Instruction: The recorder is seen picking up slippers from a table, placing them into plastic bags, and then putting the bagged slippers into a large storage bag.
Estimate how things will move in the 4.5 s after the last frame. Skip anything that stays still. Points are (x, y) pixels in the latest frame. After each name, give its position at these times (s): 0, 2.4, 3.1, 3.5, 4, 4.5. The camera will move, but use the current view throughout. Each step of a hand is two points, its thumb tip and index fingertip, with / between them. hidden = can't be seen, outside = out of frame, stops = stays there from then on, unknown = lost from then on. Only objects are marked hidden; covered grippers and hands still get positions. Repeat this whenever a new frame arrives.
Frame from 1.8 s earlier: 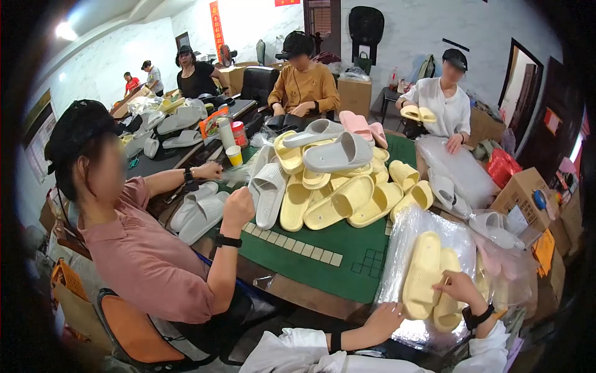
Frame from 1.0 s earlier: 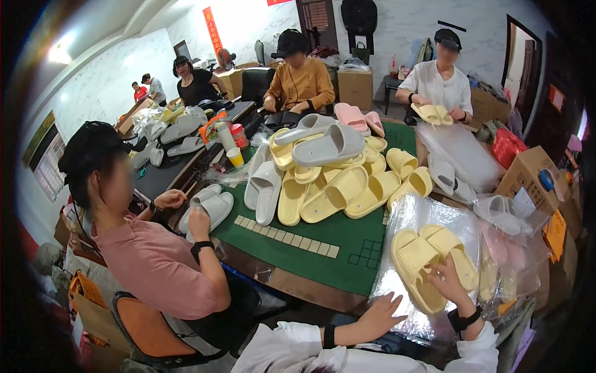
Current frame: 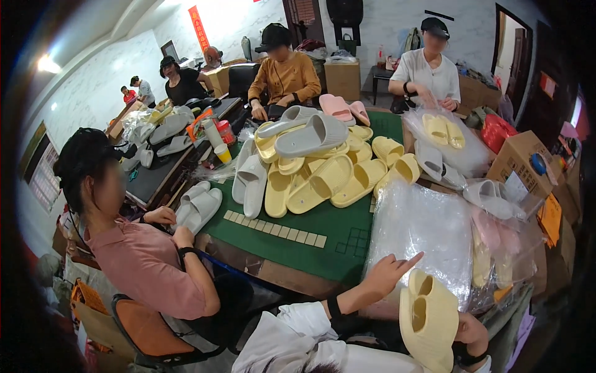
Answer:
pair of yellow slippers: (428, 319) (432, 253) (422, 252) (417, 249) (422, 236) (436, 240)
clear plastic bag: (421, 244) (421, 251) (420, 248) (416, 251) (425, 244) (441, 246)
left hand: (401, 279)/(414, 257) (393, 293)/(401, 261) (402, 294)/(378, 259) (397, 294)/(385, 265) (387, 293)/(387, 277) (412, 293)/(406, 273)
right hand: (446, 336)/(438, 321) (425, 270)/(436, 258) (419, 296)/(438, 269) (414, 305)/(427, 276) (396, 293)/(402, 279) (430, 298)/(403, 293)

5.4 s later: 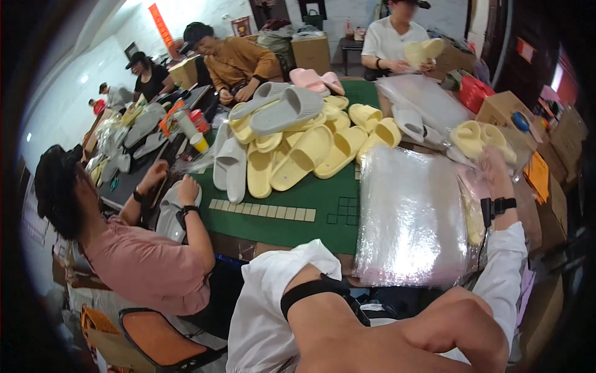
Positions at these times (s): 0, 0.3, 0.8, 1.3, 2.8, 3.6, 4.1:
right hand: (484, 145)/(482, 143) (488, 146)/(483, 145) (492, 165)/(483, 165) (432, 231)/(436, 210) (391, 257)/(403, 234) (390, 261)/(396, 244) (390, 260)/(397, 244)

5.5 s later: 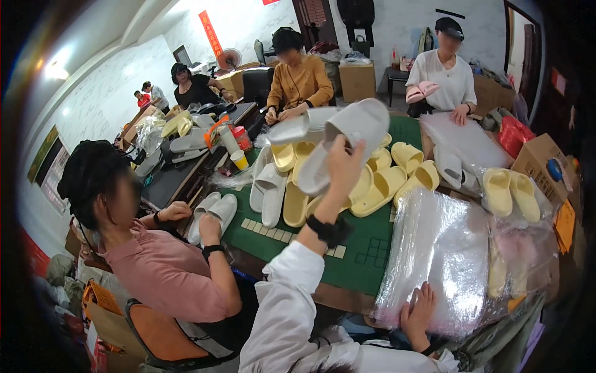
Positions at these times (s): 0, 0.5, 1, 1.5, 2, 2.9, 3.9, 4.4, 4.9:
pair of grey slippers: (343, 142) (437, 255) (439, 252) (455, 254) (456, 250) (446, 328) (433, 320) (444, 317) (449, 304)
left hand: (367, 147)/(356, 146) (453, 285)/(457, 269) (393, 252)/(388, 232) (413, 316)/(419, 301) (410, 320)/(423, 310) (414, 291)/(427, 272) (420, 279)/(430, 266) (424, 271)/(428, 261) (436, 314)/(450, 294)
right hand: (409, 306)/(419, 291) (402, 309)/(410, 298) (439, 294)/(451, 286) (458, 291)/(477, 272) (446, 259)/(455, 244) (463, 351)/(455, 332) (452, 335)/(446, 324) (458, 330)/(455, 323) (440, 332)/(451, 314)

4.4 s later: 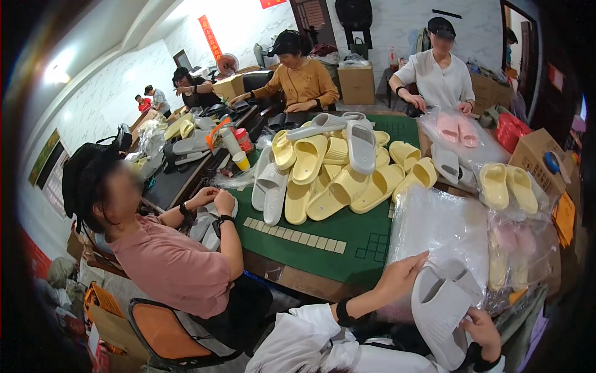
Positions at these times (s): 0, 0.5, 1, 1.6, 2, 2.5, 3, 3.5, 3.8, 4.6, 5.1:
pair of grey slippers: (444, 310) (449, 297) (456, 259) (457, 245) (439, 258) (447, 261) (430, 258) (425, 257) (426, 258) (426, 250) (427, 247)
clear plastic bag: (438, 244) (438, 251) (440, 255) (442, 250) (437, 256) (438, 256) (434, 256) (432, 255) (432, 255) (429, 250) (427, 247)
left hand: (422, 263)/(426, 254) (436, 305)/(449, 285) (440, 317)/(457, 299) (426, 342)/(446, 313) (423, 284)/(407, 259) (421, 300)/(420, 282) (414, 287)/(418, 287) (415, 293)/(421, 288) (409, 288)/(418, 288) (414, 291)/(415, 289) (417, 290)/(425, 291)
right hand: (459, 322)/(456, 315) (441, 324)/(452, 306) (440, 298)/(455, 282) (445, 285)/(459, 273) (431, 287)/(442, 275) (435, 278)/(454, 262) (423, 292)/(431, 269) (426, 295)/(440, 267) (428, 315)/(445, 279) (443, 295)/(460, 270) (444, 286)/(460, 266)

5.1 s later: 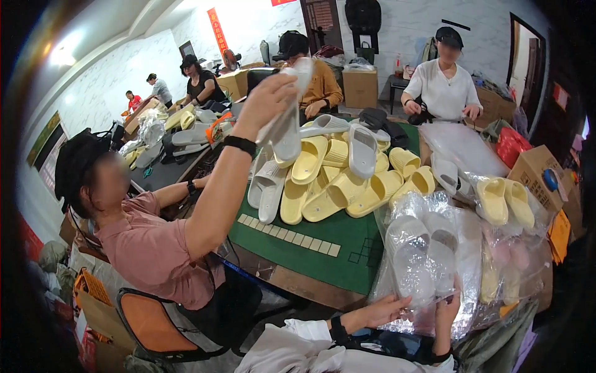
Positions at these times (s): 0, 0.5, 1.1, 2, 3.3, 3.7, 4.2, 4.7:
pair of grey slippers: (421, 256) (422, 252) (428, 260) hidden (482, 353) (475, 369) (483, 352) hidden
clear plastic bag: (421, 256) (422, 254) (427, 261) hidden (482, 353) (475, 369) (483, 352) hidden
large green woven sack: (494, 338) (494, 338) (494, 338) (494, 338) outside outside (469, 362) (498, 366)
left hand: (409, 298)/(417, 300) (408, 287)/(415, 305) (437, 302)/(439, 306) outside/(455, 366) (440, 360)/(445, 359) (438, 372)/(443, 372) (444, 367)/(448, 364) (450, 365)/(467, 358)
right hand: (436, 296)/(453, 276) (445, 295)/(461, 275) (443, 293)/(470, 267) unknown

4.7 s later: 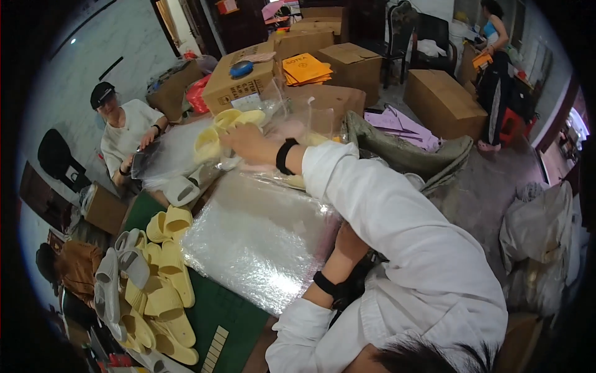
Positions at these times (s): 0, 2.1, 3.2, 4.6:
pair of yellow slippers: (225, 133) (396, 189) stops
clear plastic bag: (231, 133) (396, 192) stops
large green woven sack: (400, 173) (387, 182) (396, 176) (409, 182)
left hand: (376, 230)/(374, 210) (367, 229)/(369, 221) (391, 239)/(394, 232) (374, 240)/(378, 233)
right hand: (232, 143)/(229, 137) (345, 113)/(345, 117) (454, 142)/(456, 137) (471, 145)/(474, 139)

